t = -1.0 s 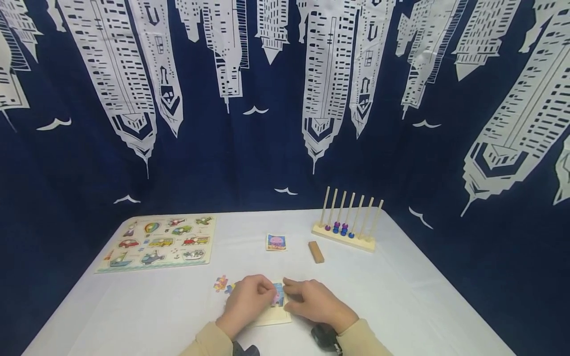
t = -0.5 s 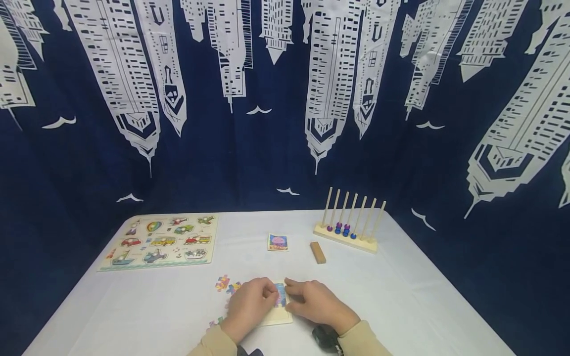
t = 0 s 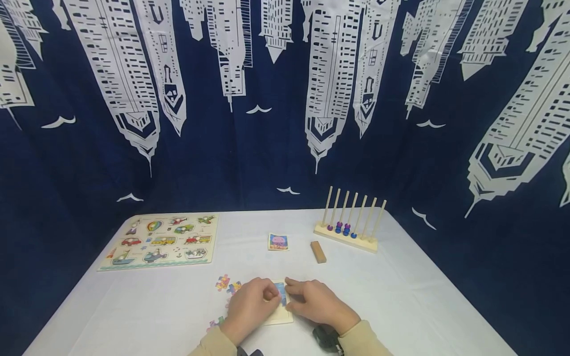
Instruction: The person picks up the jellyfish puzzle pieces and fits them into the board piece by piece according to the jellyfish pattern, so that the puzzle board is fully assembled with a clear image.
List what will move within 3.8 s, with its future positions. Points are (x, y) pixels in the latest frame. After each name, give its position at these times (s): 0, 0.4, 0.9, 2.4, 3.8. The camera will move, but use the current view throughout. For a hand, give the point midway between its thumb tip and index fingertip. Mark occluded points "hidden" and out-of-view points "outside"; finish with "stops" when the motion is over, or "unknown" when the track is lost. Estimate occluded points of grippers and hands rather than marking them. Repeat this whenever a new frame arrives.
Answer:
left hand: (284, 299) (285, 299) (285, 297) (215, 273) (220, 281)

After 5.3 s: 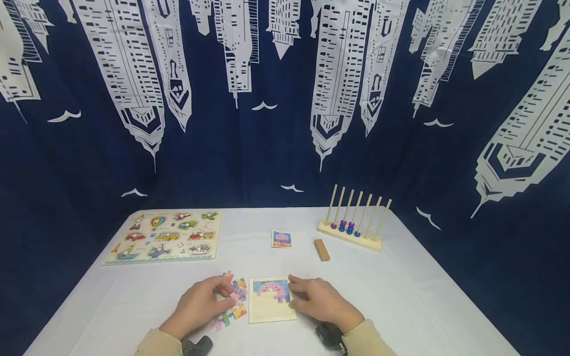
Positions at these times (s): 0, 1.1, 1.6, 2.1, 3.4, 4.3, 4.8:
pink and purple jigsaw piece: (237, 298) (238, 297) (242, 296) (244, 296) (274, 298) stops
left hand: (241, 297) (243, 297) (246, 295) (248, 293) (284, 290) (282, 300) (283, 300)

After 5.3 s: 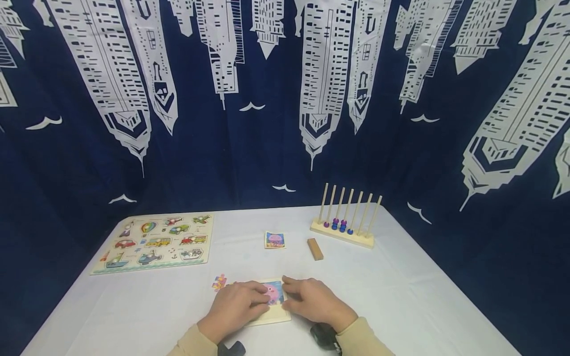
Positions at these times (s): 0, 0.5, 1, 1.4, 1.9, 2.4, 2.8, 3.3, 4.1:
pink and green jigsaw piece: (215, 325) (215, 325) (215, 325) (215, 325) (217, 320) (207, 299) (208, 297) (209, 293) (246, 300)
left hand: (276, 303) (276, 302) (232, 269) (215, 281) (223, 319) (216, 301) (218, 299) (218, 297) (250, 294)

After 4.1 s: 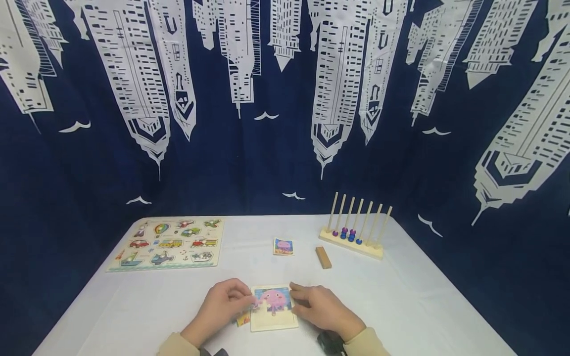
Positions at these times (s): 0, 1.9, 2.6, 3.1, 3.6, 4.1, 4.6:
left hand: (259, 297) (273, 306) (235, 270) (233, 280) (249, 317) (248, 303) (245, 291)

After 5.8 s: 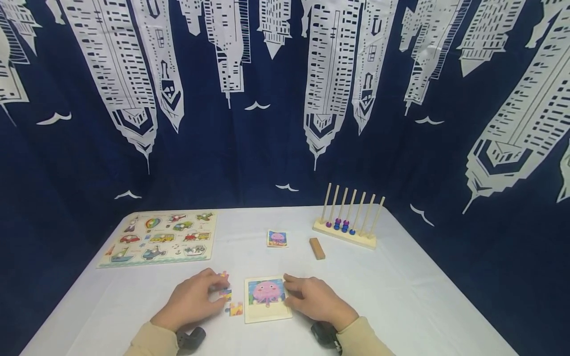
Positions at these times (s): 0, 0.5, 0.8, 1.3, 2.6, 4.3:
yellow, blue and purple corner jigsaw piece: (226, 295) (230, 294) (258, 304) (280, 307) stops
left hand: (234, 294) (238, 294) (265, 301) (289, 307) (292, 315) (229, 275)

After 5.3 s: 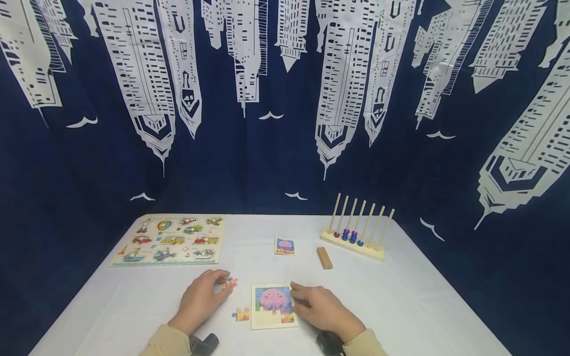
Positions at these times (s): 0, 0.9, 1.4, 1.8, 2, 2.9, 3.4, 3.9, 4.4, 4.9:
orange and pink jigsaw piece: (230, 283) (276, 317) stops
yellow corner jigsaw piece with blue tab: (242, 314) hidden hidden hidden hidden hidden (243, 312) (242, 312) (237, 306) (237, 304)
left hand: (237, 283) (280, 317) (284, 319) (285, 321) (287, 326) (281, 315) (253, 315) (253, 314) (245, 307) (245, 303)

